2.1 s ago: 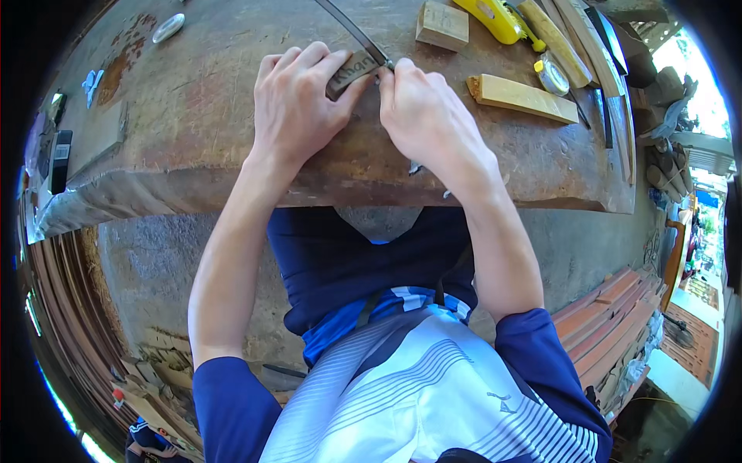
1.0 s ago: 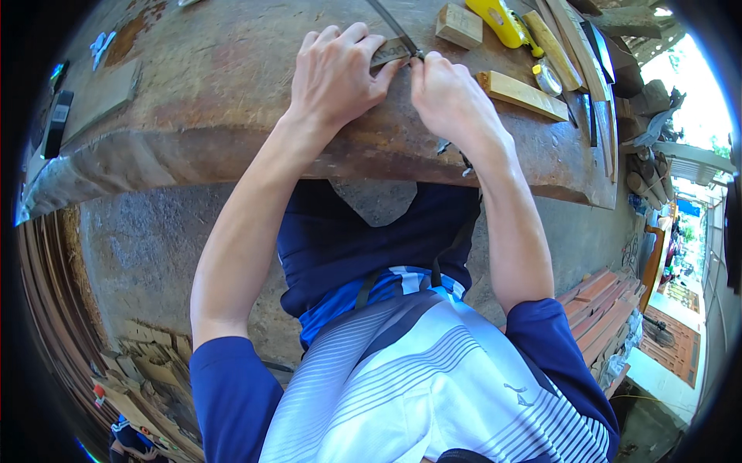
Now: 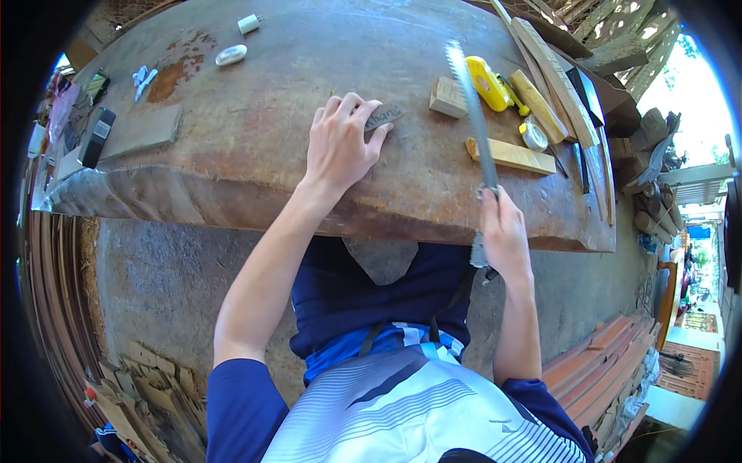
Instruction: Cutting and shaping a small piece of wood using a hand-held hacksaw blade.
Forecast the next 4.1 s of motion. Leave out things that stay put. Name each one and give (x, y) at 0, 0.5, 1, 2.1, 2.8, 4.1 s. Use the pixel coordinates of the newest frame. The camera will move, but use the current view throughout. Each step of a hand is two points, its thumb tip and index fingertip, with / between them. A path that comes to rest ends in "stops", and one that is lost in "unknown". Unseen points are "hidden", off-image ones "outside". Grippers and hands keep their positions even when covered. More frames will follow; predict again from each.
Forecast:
hacksaw blade with wrapped handle: (487, 164) (461, 144) (437, 149) (435, 153) (462, 181) (455, 170)
small dark wood block with handwriting: (379, 118) (406, 143) (412, 156) (409, 149) (413, 144) (424, 154)
left hand: (385, 125)/(375, 104) (416, 151)/(407, 130) (425, 163)/(410, 138) (417, 155)/(405, 134) (419, 151)/(405, 130) (429, 165)/(419, 144)
right hand: (484, 194)/(481, 202) (473, 177)/(473, 182) (450, 174)/(454, 177) (446, 180)/(454, 183) (469, 208)/(477, 211) (463, 196)/(471, 203)

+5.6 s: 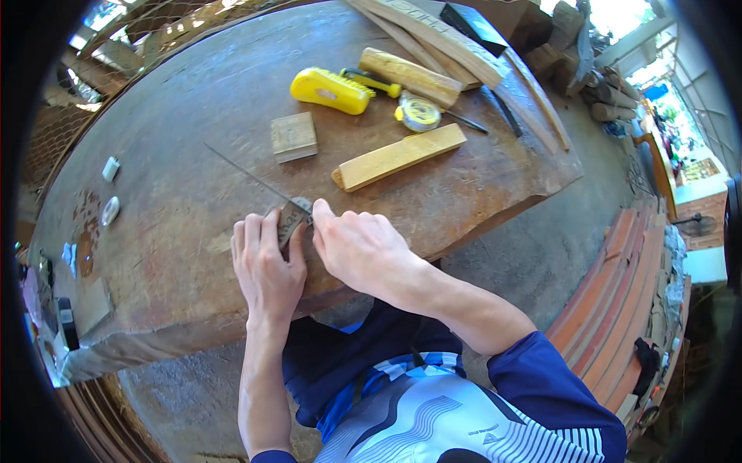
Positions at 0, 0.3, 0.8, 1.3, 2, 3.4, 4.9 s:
hacksaw blade with wrapped handle: (299, 208) (348, 233) (325, 216) (321, 211) (326, 216) (306, 203) (317, 192)
small dark wood block with handwriting: (292, 222) (291, 220) (280, 215) (282, 219) (283, 219) (283, 215) (270, 191)
left hand: (296, 229)/(278, 214) (300, 225)/(279, 210) (289, 223)/(267, 210) (290, 226)/(267, 211) (293, 224)/(271, 209) (293, 219)/(271, 206) (280, 193)/(257, 179)
right hand: (320, 233)/(331, 223) (381, 262)/(394, 257) (353, 241)/(367, 238) (348, 235)/(360, 233) (352, 238)/(365, 236) (332, 230)/(348, 227) (339, 215)/(355, 214)

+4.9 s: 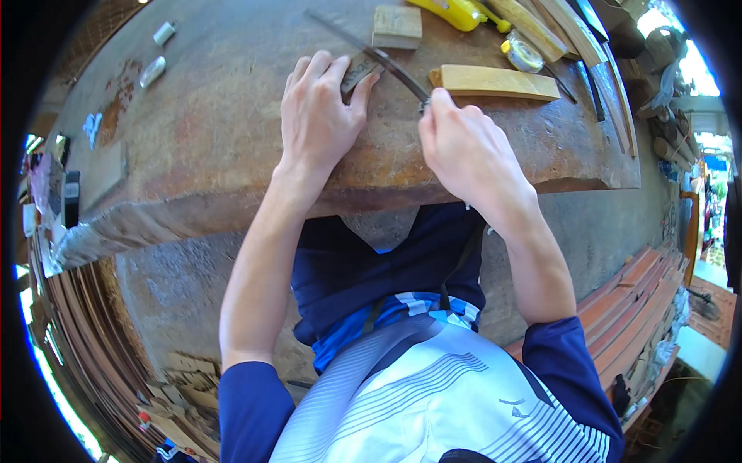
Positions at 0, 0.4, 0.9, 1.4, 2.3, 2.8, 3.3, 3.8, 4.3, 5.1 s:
hacksaw blade with wrapped handle: (412, 87) (474, 34) outside outside (426, 22) (431, 27) (425, 26) (411, 26) (410, 31) (404, 30)
small dark wood block with handwriting: (357, 73) (331, 2) (378, 26) (380, 18) (387, 11) (375, 18) (382, 14) (379, 16) (384, 18) (387, 16)
left hand: (369, 77)/(346, 57) (343, 8)/outside (379, 39)/(380, 6) (369, 43)/outside (368, 45)/outside (367, 37)/outside (372, 33)/outside (367, 33)/outside (371, 39)/outside (389, 35)/outside
right hand: (429, 117)/(443, 124) (499, 74)/(502, 86) outside (495, 3)/outside (464, 31)/(461, 22) (470, 34)/(465, 24) (464, 30)/(455, 24) (451, 29)/(446, 26) (454, 34)/(445, 27) (445, 37)/(436, 28)

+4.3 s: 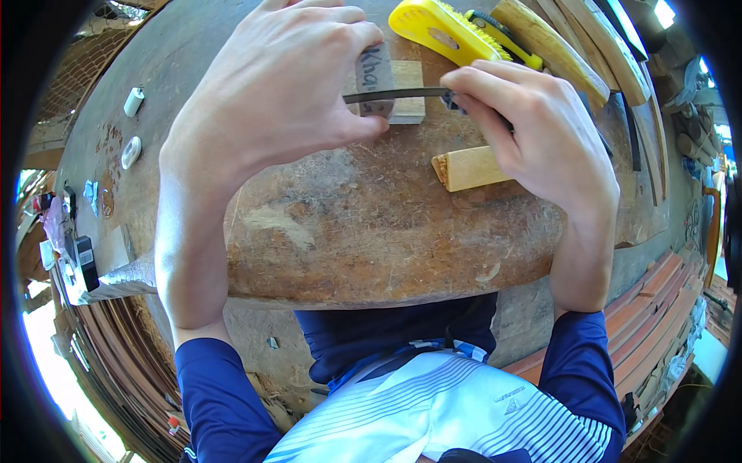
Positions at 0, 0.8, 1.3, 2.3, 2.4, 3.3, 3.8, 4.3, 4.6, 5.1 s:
hacksaw blade with wrapped handle: (412, 93) (401, 95) (439, 91) (493, 75) (484, 77) (490, 156) (413, 239) (400, 244) (404, 250) (414, 257)
small dark wood block with handwriting: (373, 79) (374, 81) (371, 82) (368, 64) (367, 63) (333, 217) (355, 240) (358, 242) (361, 244) (365, 239)
left hand: (358, 111)/(370, 34) (379, 116)/(358, 45) (381, 126)/(363, 49) (383, 102)/(405, 15) (382, 106)/(405, 19) (372, 235)/(321, 185) (371, 248)/(347, 223) stops
right hand: (473, 96)/(460, 83) (460, 104)/(448, 87) (501, 101)/(493, 88) (556, 99)/(552, 90) (545, 95)/(541, 85) (532, 221)/(525, 213) (428, 285)/(439, 284) (416, 283)/(431, 277) (416, 289)/(432, 283) (419, 295)/(435, 287)

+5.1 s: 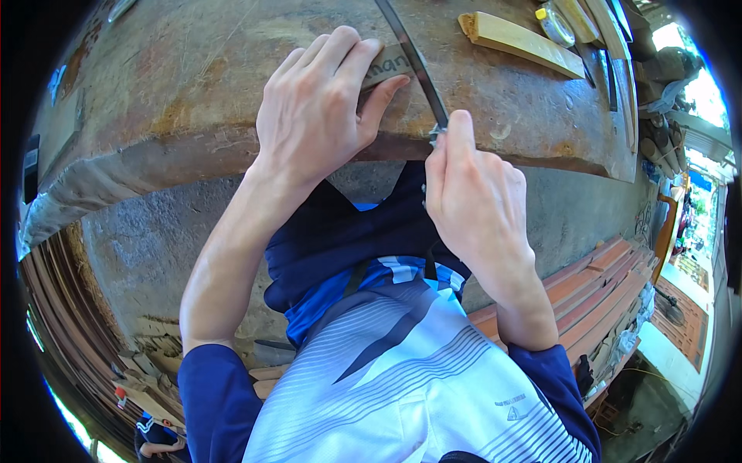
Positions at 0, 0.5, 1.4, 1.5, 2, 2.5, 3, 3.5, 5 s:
hacksaw blade with wrapped handle: (431, 96) (430, 95) (414, 53) (428, 83) (401, 42) (443, 115) (410, 47) (390, 33) (385, 26)
small dark wood block with handwriting: (384, 65) (378, 58) (384, 63) (378, 58) (376, 60) (372, 54) (370, 57) (369, 59) (365, 52)
left hand: (395, 77)/(374, 46) (391, 67)/(369, 39) (385, 78)/(367, 41) (383, 76)/(365, 40) (379, 77)/(364, 38) (381, 67)/(359, 33) (383, 66)/(359, 38) (377, 69)/(360, 38) (374, 65)/(353, 36)
right hand: (432, 140)/(449, 136) (436, 137)/(449, 138) (419, 102)/(437, 101) (432, 130)/(448, 128) (408, 79)/(426, 82) (451, 165)/(464, 167) (425, 89)/(440, 89) (401, 69)/(420, 77) (399, 67)/(419, 68)

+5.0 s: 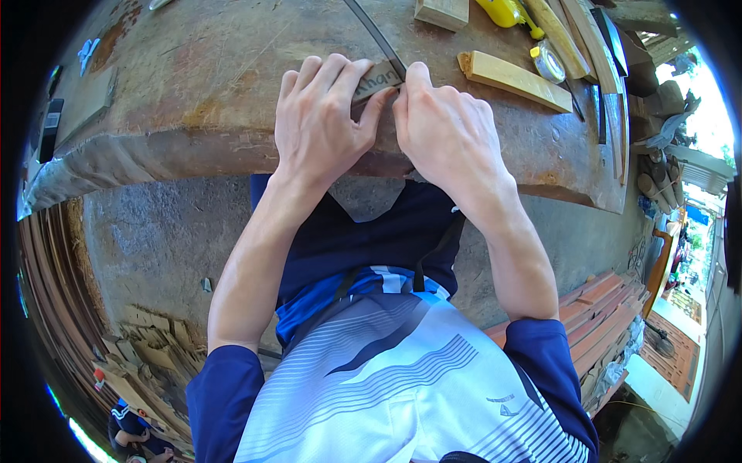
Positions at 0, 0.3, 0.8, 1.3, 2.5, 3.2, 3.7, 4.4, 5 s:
hacksaw blade with wrapped handle: (394, 60) (418, 84) (443, 141) (422, 68) (431, 78) (401, 66) (529, 205) (395, 61) (524, 204)
small dark wood block with handwriting: (374, 81) (395, 97) (387, 84) (392, 88) (383, 85) (382, 87) (382, 78) (380, 88) (384, 82)
left hand: (381, 93)/(366, 66) (397, 108)/(387, 80) (401, 96)/(384, 69) (399, 100)/(381, 74) (391, 96)/(375, 70) (390, 97)/(377, 70) (390, 87)/(372, 62) (390, 99)/(375, 73) (395, 93)/(378, 68)
right hand: (402, 96)/(419, 99) (422, 122)/(436, 120) (457, 200)/(467, 198) (427, 105)/(441, 109) (441, 122)/(451, 125) (411, 104)/(425, 103) (511, 248)/(517, 241) (408, 101)/(424, 100) (510, 249)/(516, 245)

